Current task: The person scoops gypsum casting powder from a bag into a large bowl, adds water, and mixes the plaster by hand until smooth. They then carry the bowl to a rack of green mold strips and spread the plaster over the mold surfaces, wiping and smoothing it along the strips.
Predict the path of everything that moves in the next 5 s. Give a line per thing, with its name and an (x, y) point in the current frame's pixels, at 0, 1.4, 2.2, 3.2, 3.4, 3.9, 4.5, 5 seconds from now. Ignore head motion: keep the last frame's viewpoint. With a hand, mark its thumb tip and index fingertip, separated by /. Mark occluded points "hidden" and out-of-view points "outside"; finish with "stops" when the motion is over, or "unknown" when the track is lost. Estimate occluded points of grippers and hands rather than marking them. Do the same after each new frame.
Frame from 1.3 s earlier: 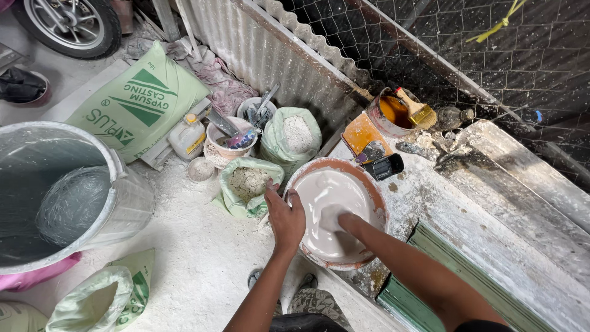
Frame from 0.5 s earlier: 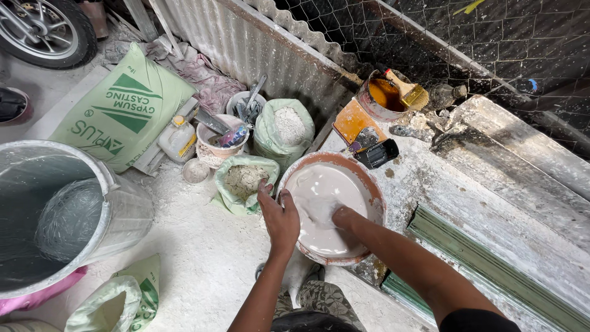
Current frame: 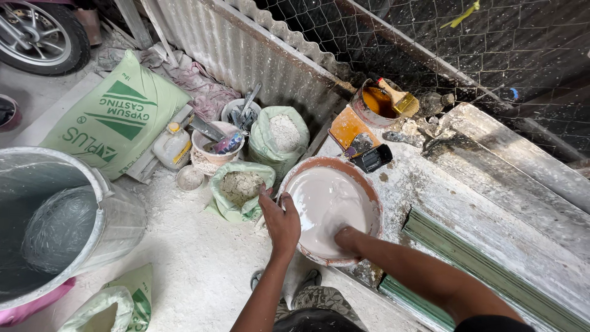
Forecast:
orange plaster bowl: (329, 211) (296, 207) stops
black plastic scoop: (373, 159) (373, 159) (399, 194) (311, 207) (308, 213) (347, 200) (431, 227) (405, 224)
left hand: (286, 195)/(261, 185) (376, 170)/(369, 171) (371, 197)/(361, 191) (306, 210)/(296, 196) (288, 202)/(281, 193) (316, 199)/(315, 183) (398, 221)/(397, 209) (381, 220)/(379, 208)
right hand: (321, 238)/(323, 230) (431, 238)/(425, 233) (449, 246)/(442, 243) (449, 262)/(444, 258) (451, 265)/(447, 261) (457, 282)/(452, 278) outside/(483, 331) outside

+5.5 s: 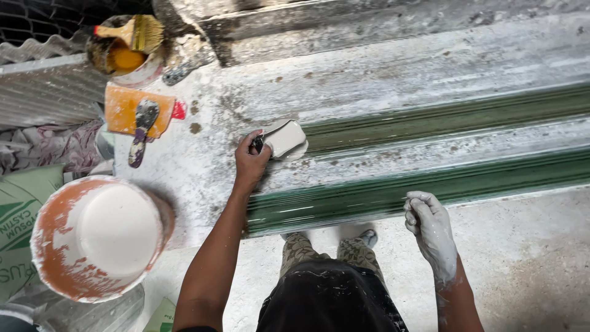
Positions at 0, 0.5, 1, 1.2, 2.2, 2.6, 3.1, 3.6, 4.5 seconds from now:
black plastic scoop: (281, 139) (402, 113) outside outside outside outside outside outside (502, 187)
left hand: (269, 146)/(263, 132) (379, 119)/(374, 106) (552, 89)/(551, 74) outside outside outside outside outside (489, 187)/(471, 184)
right hand: (416, 201)/(411, 197) (548, 194)/(542, 191) outside outside outside outside outside outside (538, 135)/(532, 138)

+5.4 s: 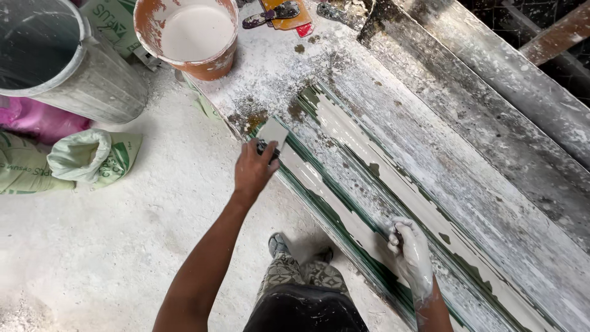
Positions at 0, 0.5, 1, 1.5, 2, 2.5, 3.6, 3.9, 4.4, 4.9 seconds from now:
black plastic scoop: (271, 136) (252, 122) (306, 88) (293, 75) (245, 65) stops
left hand: (277, 162)/(275, 143) (254, 147)/(251, 128) (302, 123)/(304, 102) (297, 115)/(292, 96) (321, 117)/(300, 101) (364, 137)/(333, 123) outside outside outside outside
right hand: (399, 224)/(396, 221) (393, 196)/(389, 194) (373, 140)/(367, 143) (354, 71)/(347, 78) (326, 94)/(316, 92) (343, 132)/(337, 119) outside outside outside outside

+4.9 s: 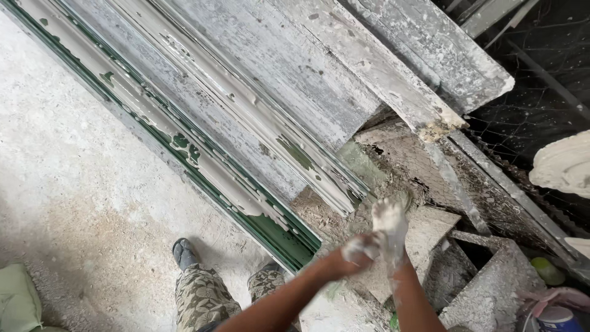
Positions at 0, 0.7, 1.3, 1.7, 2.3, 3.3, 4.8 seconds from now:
left hand: (372, 260)/(375, 236) (84, 98)/(108, 90) outside outside outside outside (179, 91)/(144, 80)
right hand: (383, 207)/(381, 199) (235, 99)/(239, 70) outside outside outside outside (146, 88)/(145, 73)

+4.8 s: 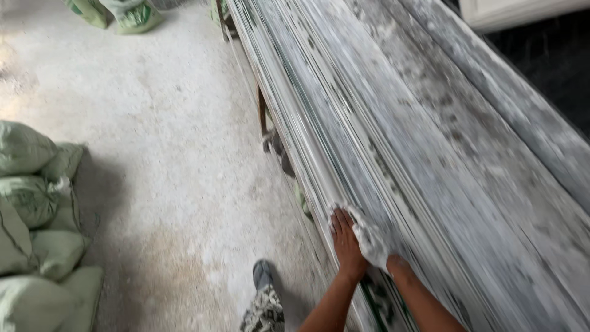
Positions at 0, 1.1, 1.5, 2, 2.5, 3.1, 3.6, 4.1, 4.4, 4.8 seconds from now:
left hand: (367, 230)/(343, 209) outside outside outside (309, 253)/(316, 252) (224, 116)/(231, 119) (205, 40)/(215, 47) outside/(203, 6) outside outside
right hand: (356, 226)/(352, 208) outside outside outside (347, 227)/(359, 203) (284, 100)/(292, 80) (252, 32)/(262, 18) outside outside outside

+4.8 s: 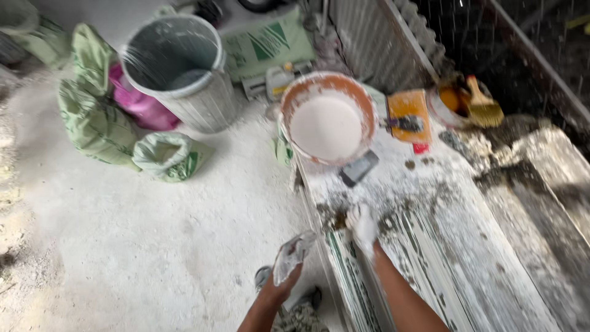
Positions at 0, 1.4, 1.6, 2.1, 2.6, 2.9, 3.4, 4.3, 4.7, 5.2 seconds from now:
orange plaster bowl: (328, 118) (335, 126) (336, 128) (334, 123) stops
black plastic scoop: (359, 169) (359, 169) (359, 169) (390, 184) (343, 105) (333, 119) (333, 132) (418, 166) (436, 216) (441, 218)
left hand: (304, 245)/(310, 237) (359, 185)/(338, 176) (359, 184)/(345, 178) (363, 192)/(369, 188) (341, 123)/(348, 102) (327, 143)/(344, 130) (329, 134)/(330, 119) (371, 145)/(375, 148) (392, 197)/(392, 189) (398, 203)/(401, 197)
right hand: (361, 200)/(357, 213) (380, 210)/(368, 219) (399, 226)/(388, 241) (431, 292)/(415, 302) (422, 280)/(403, 291) (413, 271)/(395, 282) (423, 274)/(404, 285) outside outside outside

